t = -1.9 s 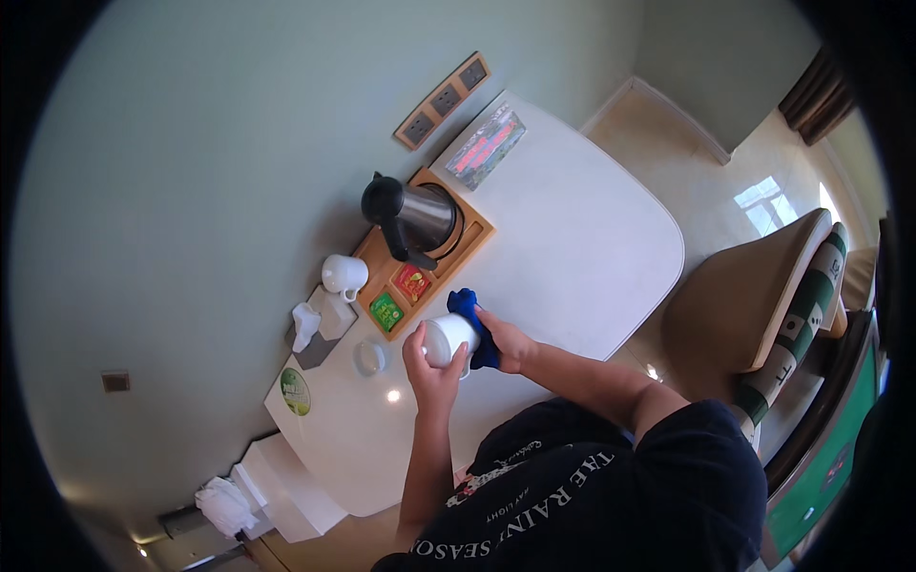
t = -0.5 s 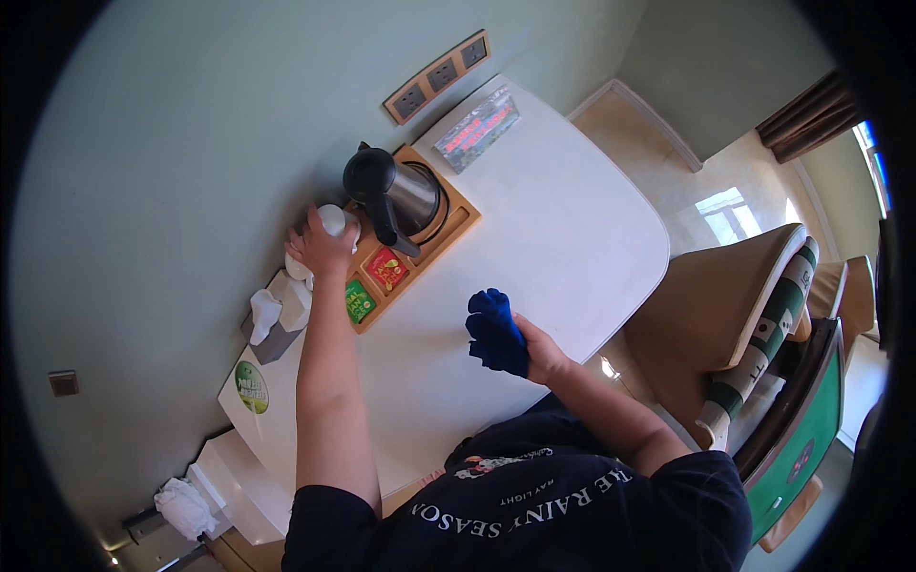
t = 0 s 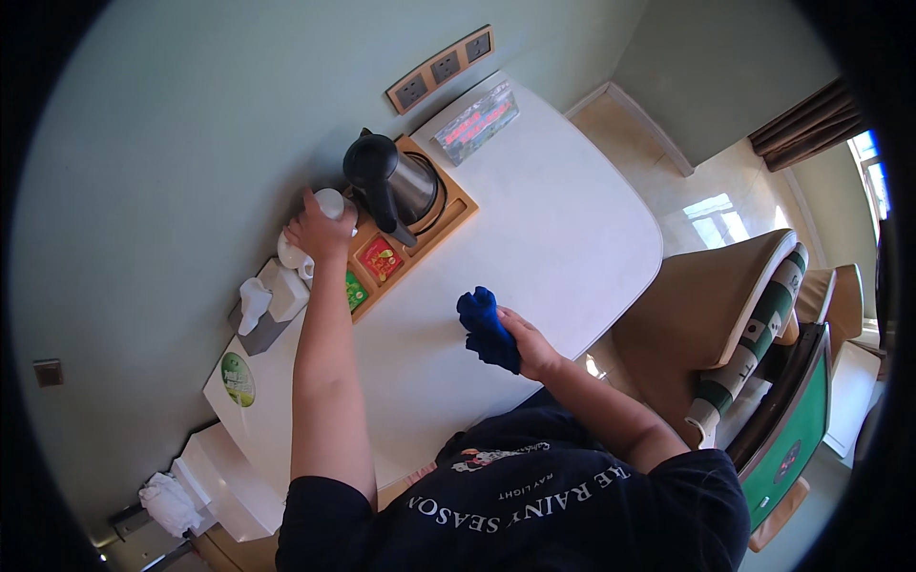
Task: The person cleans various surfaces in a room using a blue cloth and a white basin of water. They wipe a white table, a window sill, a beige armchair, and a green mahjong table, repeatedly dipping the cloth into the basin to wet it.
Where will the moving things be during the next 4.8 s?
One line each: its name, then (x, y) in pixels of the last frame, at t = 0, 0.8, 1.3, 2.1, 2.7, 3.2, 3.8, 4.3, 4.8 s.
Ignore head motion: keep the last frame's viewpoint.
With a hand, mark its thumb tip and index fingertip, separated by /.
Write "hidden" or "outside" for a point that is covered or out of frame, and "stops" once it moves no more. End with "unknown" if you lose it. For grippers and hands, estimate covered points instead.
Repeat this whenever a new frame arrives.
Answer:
blue cloth: (487, 330) (427, 302) (521, 345) (621, 228) (612, 301) (714, 359) (709, 317) (722, 285) (753, 258)
left hand: (351, 208)/(308, 187) (428, 351)/(401, 332) (494, 391)/(488, 360) (595, 256)/(589, 229) (593, 312)/(609, 295) (697, 361)/(724, 358) (697, 317)/(688, 294) (726, 279)/(712, 262) (753, 252)/(749, 236)
right hand: (500, 311)/(478, 310) (415, 349)/(398, 317) (488, 386)/(491, 346) (598, 253)/(609, 217) (605, 306)/(614, 291) (704, 359)/(717, 346) (687, 304)/(721, 288) (711, 268)/(734, 261) (744, 240)/(763, 242)

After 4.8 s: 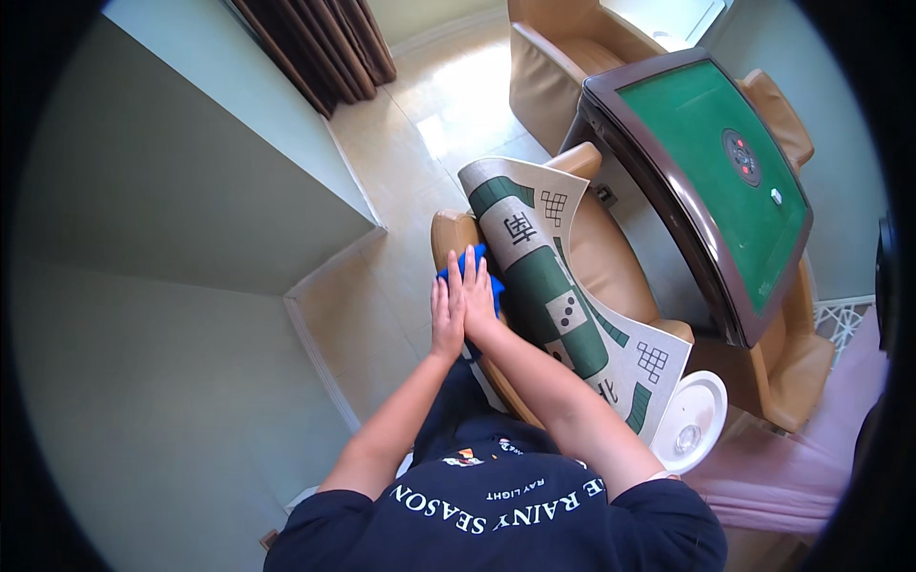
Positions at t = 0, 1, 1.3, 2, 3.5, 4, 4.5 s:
blue cloth: (471, 282) (460, 262) (433, 247) (413, 131) outside outside outside
left hand: (461, 300)/(442, 278) (439, 241)/(441, 251) (417, 244)/(424, 238) (397, 123)/(399, 119) outside outside outside
right hand: (446, 286)/(452, 253) (438, 243)/(443, 242) (427, 232)/(439, 239) (439, 132)/(440, 127) outside outside outside

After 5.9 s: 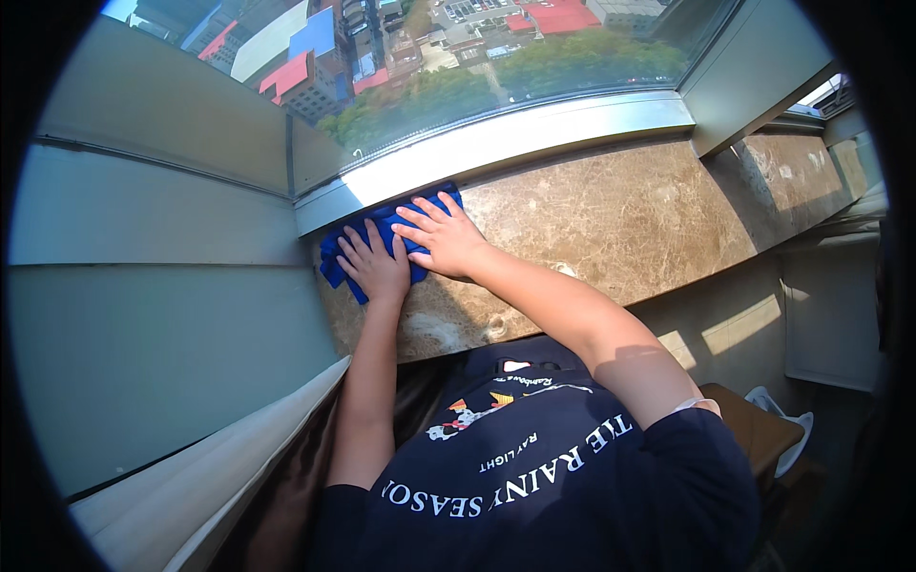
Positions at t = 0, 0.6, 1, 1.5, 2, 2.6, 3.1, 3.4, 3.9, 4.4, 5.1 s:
blue cloth: (389, 240) (576, 182) (628, 169) (637, 236) (499, 282) (370, 316) (349, 226) (342, 191) (422, 166) (604, 117) (642, 164)
left hand: (396, 239)/(365, 221) (587, 193)/(553, 158) (644, 187)/(625, 146) (643, 264)/(643, 220) (510, 304)/(484, 266) (384, 336)/(351, 323) (360, 245)/(333, 229) (337, 208)/(320, 193) (421, 182)/(394, 162) (604, 143)/(588, 109) (645, 191)/(638, 173)
right hand: (413, 257)/(398, 226) (596, 210)/(590, 169) (652, 195)/(651, 157) (646, 274)/(657, 237) (520, 313)/(509, 273) (390, 336)/(367, 315) (381, 245)/(365, 229) (347, 218)/(328, 193) (440, 181)/(415, 161) (612, 147)/(606, 109) (655, 187)/(650, 170)

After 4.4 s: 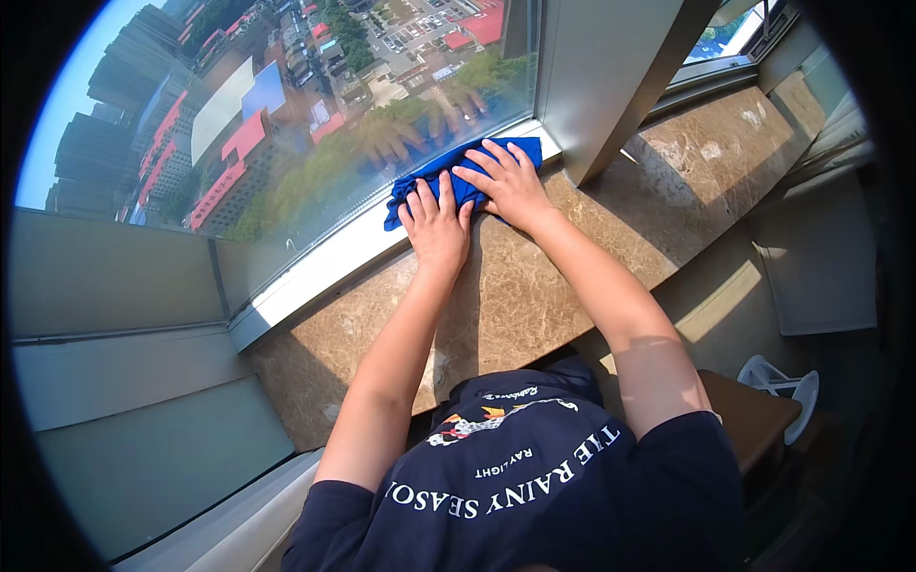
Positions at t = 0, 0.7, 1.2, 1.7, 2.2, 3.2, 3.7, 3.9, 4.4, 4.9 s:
blue cloth: (462, 176) (512, 214) (520, 213) (554, 295) (698, 192) (604, 176) (672, 130) (705, 115) (738, 100) (753, 151)
left hand: (469, 204)/(442, 174) (519, 244)/(511, 224) (516, 246)/(502, 212) (541, 333)/(539, 298) (689, 217)/(695, 188) (618, 220)/(592, 190) (679, 155)/(663, 129) (712, 138)/(699, 112) (746, 120)/(733, 97) (755, 169)/(751, 148)
right hand: (481, 203)/(459, 170) (535, 232)/(524, 216) (526, 242)/(521, 213) (558, 337)/(559, 304) (697, 220)/(700, 195) (611, 204)/(596, 183) (680, 145)/(671, 124) (711, 127)/(703, 110) (742, 110)/(737, 96) (755, 177)/(757, 154)

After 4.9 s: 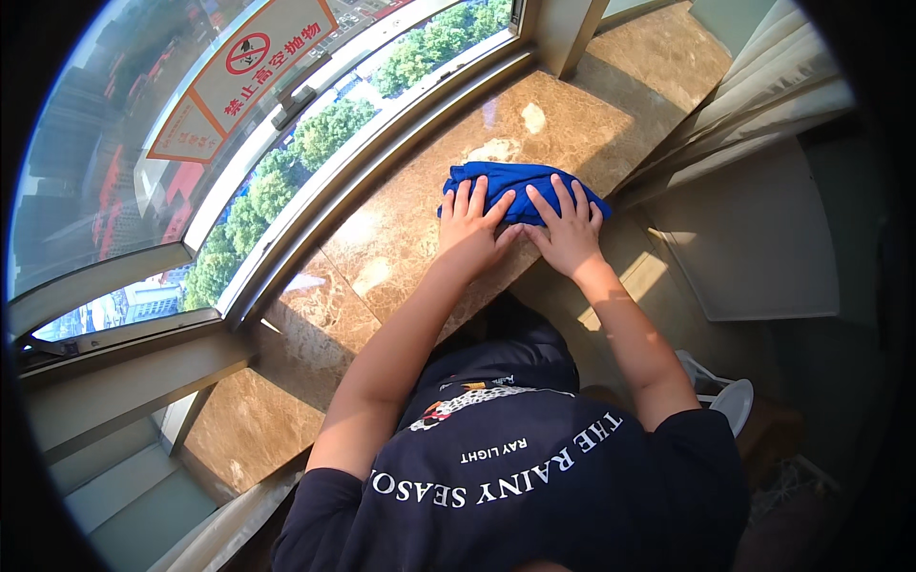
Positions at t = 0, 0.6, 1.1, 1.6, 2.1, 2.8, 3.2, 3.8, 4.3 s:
blue cloth: (518, 193) (326, 359) (394, 247) (520, 106) (424, 187) (265, 300) (347, 202) (483, 83) (486, 101)
left hand: (516, 227)/(510, 192) (326, 380)/(313, 360) (397, 284)/(382, 255) (520, 135)/(514, 109) (411, 229)/(409, 208) (272, 319)/(254, 311) (348, 236)/(332, 214) (470, 115)/(462, 90) (490, 141)/(484, 117)
right hand: (528, 230)/(530, 193) (353, 399)/(333, 373) (414, 275)/(403, 247) (533, 128)/(526, 103) (446, 207)/(422, 192) (283, 302)/(273, 302) (375, 207)/(362, 207) (500, 100)/(492, 93) (513, 115)/(508, 115)

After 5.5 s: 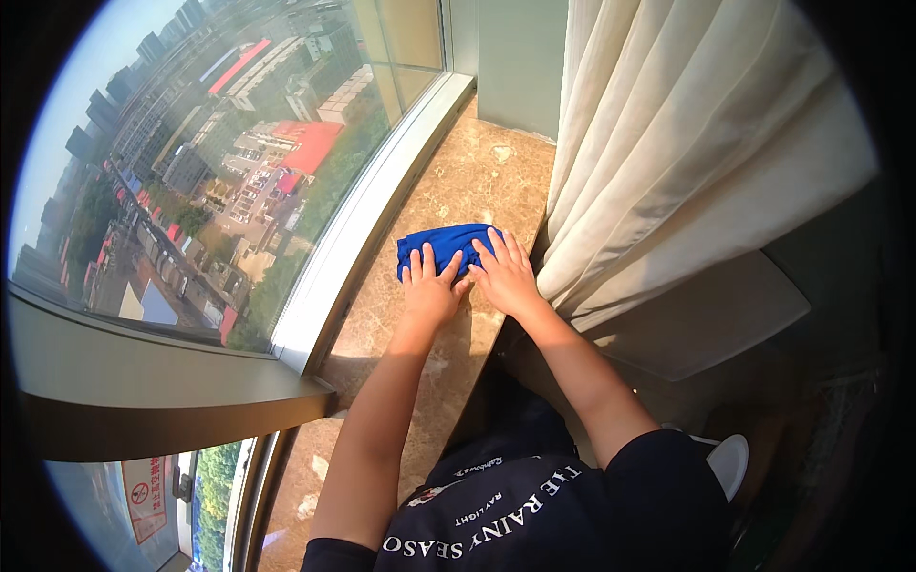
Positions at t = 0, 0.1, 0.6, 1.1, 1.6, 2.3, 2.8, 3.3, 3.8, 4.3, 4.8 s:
blue cloth: (449, 250) (464, 214) (482, 144) (429, 172) (351, 324) (299, 322) (373, 181) (416, 126) (402, 197) (389, 346) (432, 380)
left hand: (467, 281)/(457, 252) (482, 242)/(471, 217) (496, 162)/(491, 148) (441, 197)/(427, 183) (381, 344)/(353, 333) (348, 350)/(308, 342) (396, 217)/(377, 196) (427, 157)/(417, 135) (413, 240)/(399, 211) (390, 394)/(383, 370) (419, 420)/(426, 408)
right hand: (471, 268)/(477, 240) (485, 233)/(490, 208) (496, 165)/(509, 144) (441, 190)/(432, 170) (372, 335)/(356, 308) (312, 342)/(301, 334) (381, 188)/(376, 182) (425, 133)/(423, 123) (407, 216)/(407, 208) (401, 366)/(394, 352) (445, 404)/(435, 393)

